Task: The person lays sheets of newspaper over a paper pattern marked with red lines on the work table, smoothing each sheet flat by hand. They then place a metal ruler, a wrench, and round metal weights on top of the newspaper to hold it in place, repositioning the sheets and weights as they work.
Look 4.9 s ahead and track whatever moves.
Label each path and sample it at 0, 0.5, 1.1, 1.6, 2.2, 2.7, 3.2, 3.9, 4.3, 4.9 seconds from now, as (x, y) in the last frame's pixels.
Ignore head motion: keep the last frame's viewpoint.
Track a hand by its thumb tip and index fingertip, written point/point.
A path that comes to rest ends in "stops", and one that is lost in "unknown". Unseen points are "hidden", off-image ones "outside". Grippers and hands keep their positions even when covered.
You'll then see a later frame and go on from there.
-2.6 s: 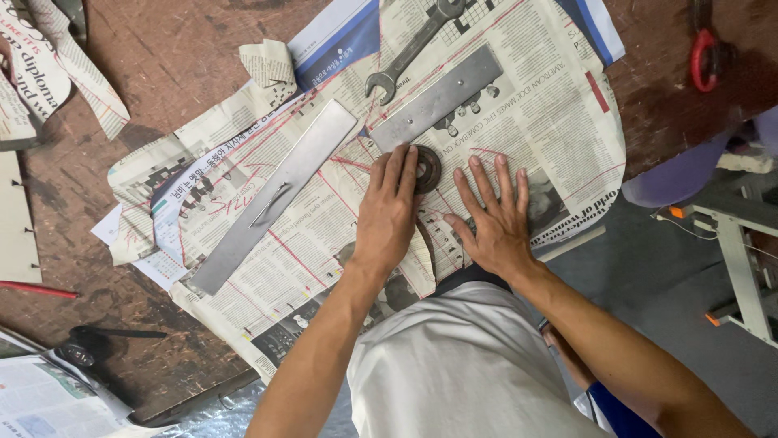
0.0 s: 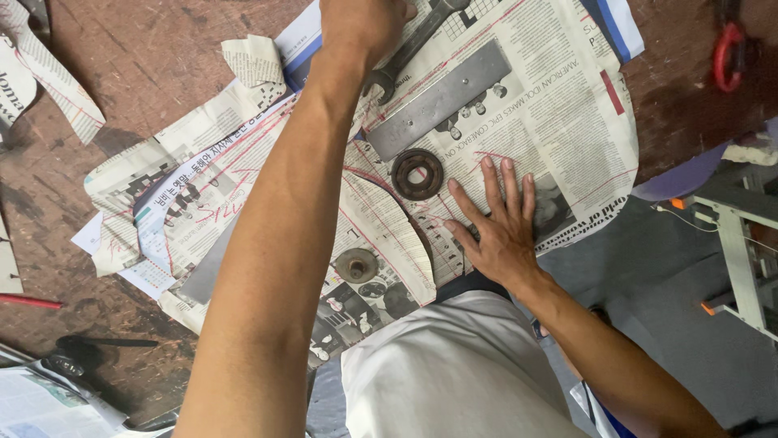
red-marked newspaper sheet with partly cut strip: (231, 207) (231, 207) (231, 207) (231, 207) (231, 207) (231, 207) (231, 207) (231, 207) (231, 207) (232, 253)
right hand: (447, 227)/(450, 184) (447, 227)/(451, 184) (448, 224)/(452, 181) (451, 222)/(456, 179) (452, 221)/(458, 175) (453, 221)/(457, 175) (452, 220)/(456, 174) (452, 220)/(454, 175) (448, 148)/(445, 112) (283, 44)/outside

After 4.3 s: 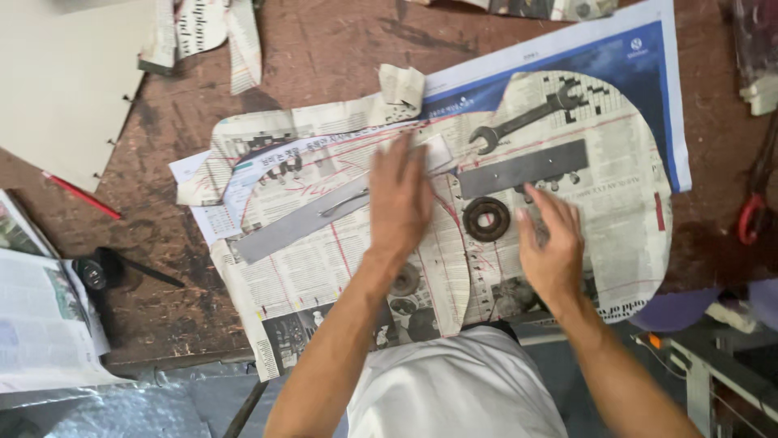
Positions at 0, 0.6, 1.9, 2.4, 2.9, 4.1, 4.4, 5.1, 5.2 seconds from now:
red-marked newspaper sheet with partly cut strip: (333, 225) (321, 231) (323, 235) (323, 234) (313, 239) (318, 239) (323, 238) stops
left hand: (423, 178)/(422, 146) (238, 147)/(220, 118) (247, 162)/(254, 142) (248, 165)/(260, 144) (262, 170)/(270, 138) (255, 226)/(272, 167) (258, 227)/(275, 165) (252, 236)/(273, 164) (252, 234)/(274, 164)
right hand: (520, 213)/(528, 184) (420, 89)/(419, 20) (461, 86)/(495, 11) (338, 165)/(317, 153) (279, 205)/(271, 181) (260, 226)/(266, 184) (260, 226)/(270, 184) (260, 227)/(258, 190) (262, 221)/(257, 188)

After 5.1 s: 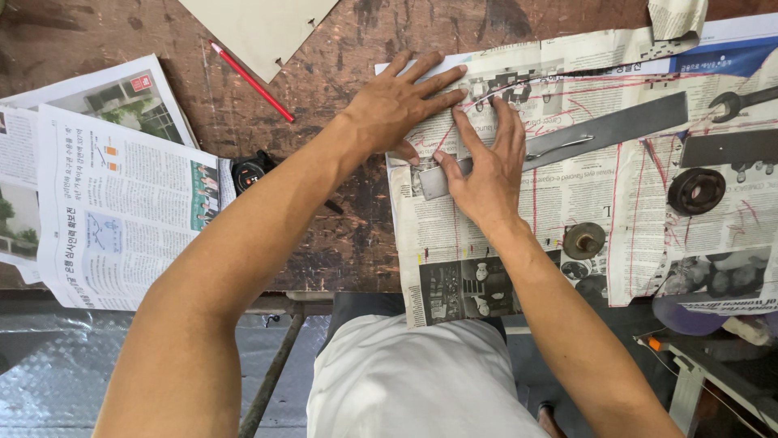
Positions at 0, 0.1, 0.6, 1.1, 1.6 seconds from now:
left hand: (406, 170)/(465, 92) (407, 169)/(466, 92) (408, 169)/(464, 84) (391, 165)/(397, 146) (402, 184)/(395, 155)

